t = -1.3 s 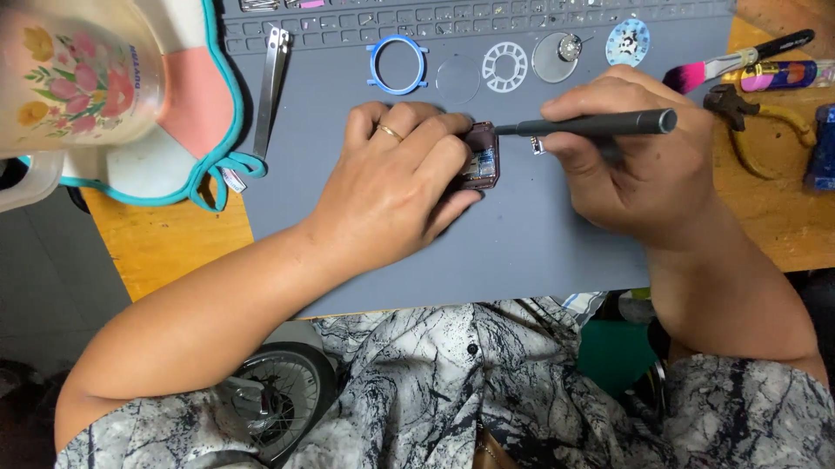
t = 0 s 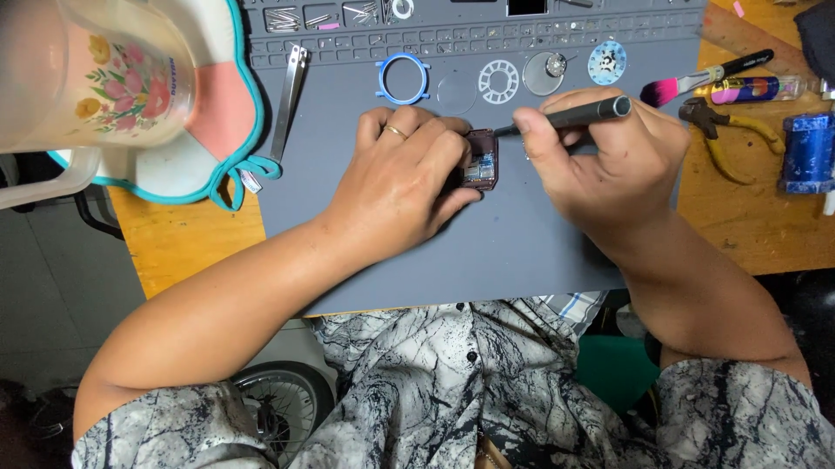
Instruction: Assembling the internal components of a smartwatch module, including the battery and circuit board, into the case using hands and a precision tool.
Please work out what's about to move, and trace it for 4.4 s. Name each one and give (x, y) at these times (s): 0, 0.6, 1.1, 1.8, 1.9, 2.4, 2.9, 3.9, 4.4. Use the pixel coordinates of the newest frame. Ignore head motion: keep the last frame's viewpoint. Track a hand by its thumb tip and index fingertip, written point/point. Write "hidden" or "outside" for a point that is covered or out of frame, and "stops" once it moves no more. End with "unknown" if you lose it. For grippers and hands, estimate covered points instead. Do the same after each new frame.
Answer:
dark gray precision screwdriver: (571, 117) (559, 130) (555, 119) (551, 119) (556, 123) (559, 125) (570, 114) (576, 97) (570, 104)
left hand: (480, 193)/(457, 157) (480, 194)/(461, 156) (479, 199)/(464, 166) (479, 201)/(466, 163) (480, 201)/(468, 164) (480, 201)/(469, 163) (482, 200)/(481, 148) stops
right hand: (528, 107)/(548, 118) (507, 132)/(546, 129) (529, 128)/(536, 95) (545, 128)/(556, 70) (540, 134)/(546, 81) (536, 129)/(548, 82) (544, 117)/(553, 76) (564, 117)/(570, 48) (541, 123)/(559, 65)

